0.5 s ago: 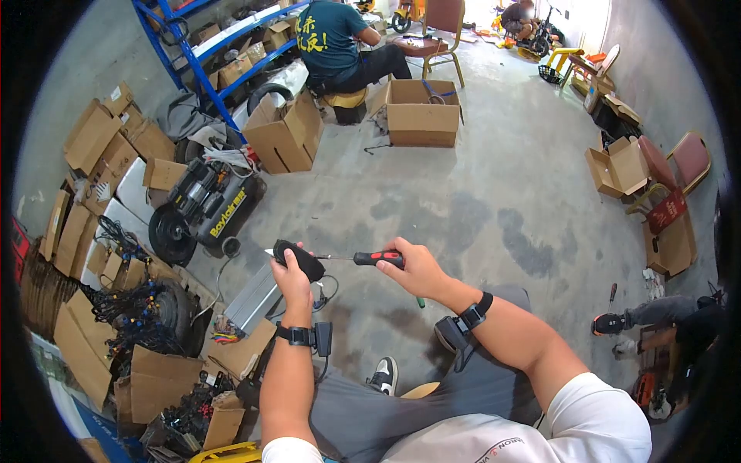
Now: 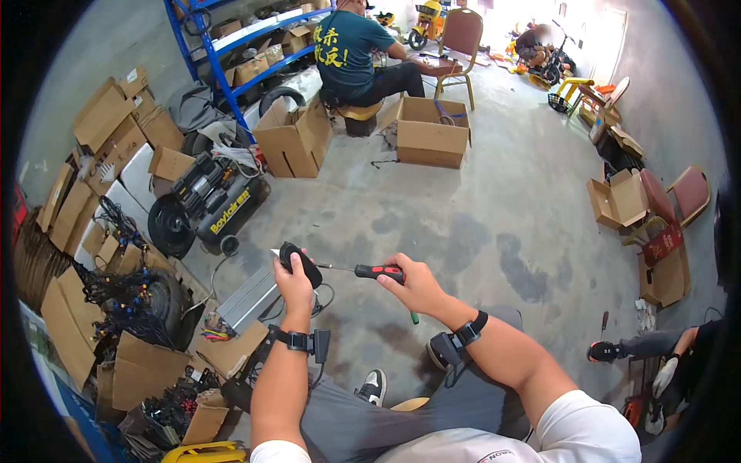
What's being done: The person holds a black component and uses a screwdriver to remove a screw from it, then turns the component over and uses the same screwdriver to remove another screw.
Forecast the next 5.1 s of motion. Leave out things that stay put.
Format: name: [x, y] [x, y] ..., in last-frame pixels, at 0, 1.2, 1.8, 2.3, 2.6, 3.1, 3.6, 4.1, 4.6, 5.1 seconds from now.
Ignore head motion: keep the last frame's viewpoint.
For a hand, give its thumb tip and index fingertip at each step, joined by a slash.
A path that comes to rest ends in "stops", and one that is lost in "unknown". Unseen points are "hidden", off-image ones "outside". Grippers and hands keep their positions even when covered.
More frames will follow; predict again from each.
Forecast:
left hand: [294, 250]/[290, 246] [299, 247]/[296, 242] [301, 247]/[300, 243] [300, 247]/[299, 243] [300, 247]/[299, 242] [301, 247]/[298, 242] [274, 249]/[277, 247] stops

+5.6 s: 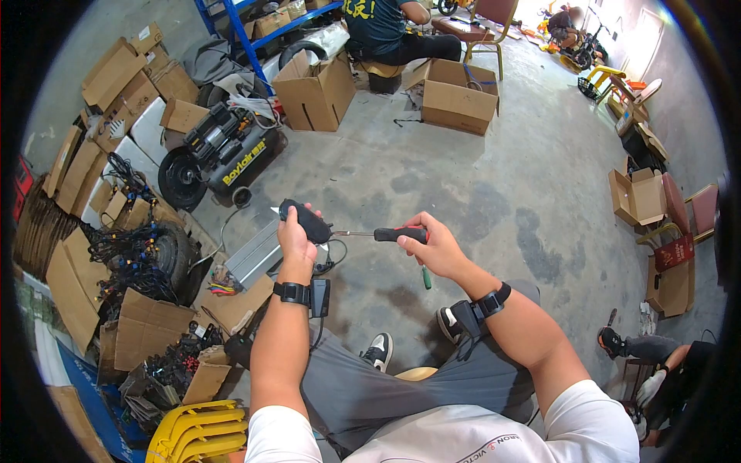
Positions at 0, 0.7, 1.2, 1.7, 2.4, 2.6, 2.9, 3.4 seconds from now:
black plastic component: [306, 220] [306, 220] [308, 220] [308, 219] [314, 216] [318, 215] stops
left hand: [291, 206]/[297, 204] [291, 206]/[297, 204] [292, 206]/[296, 204] [293, 204]/[298, 202] [308, 203]/[308, 201] [313, 204]/[312, 202] stops

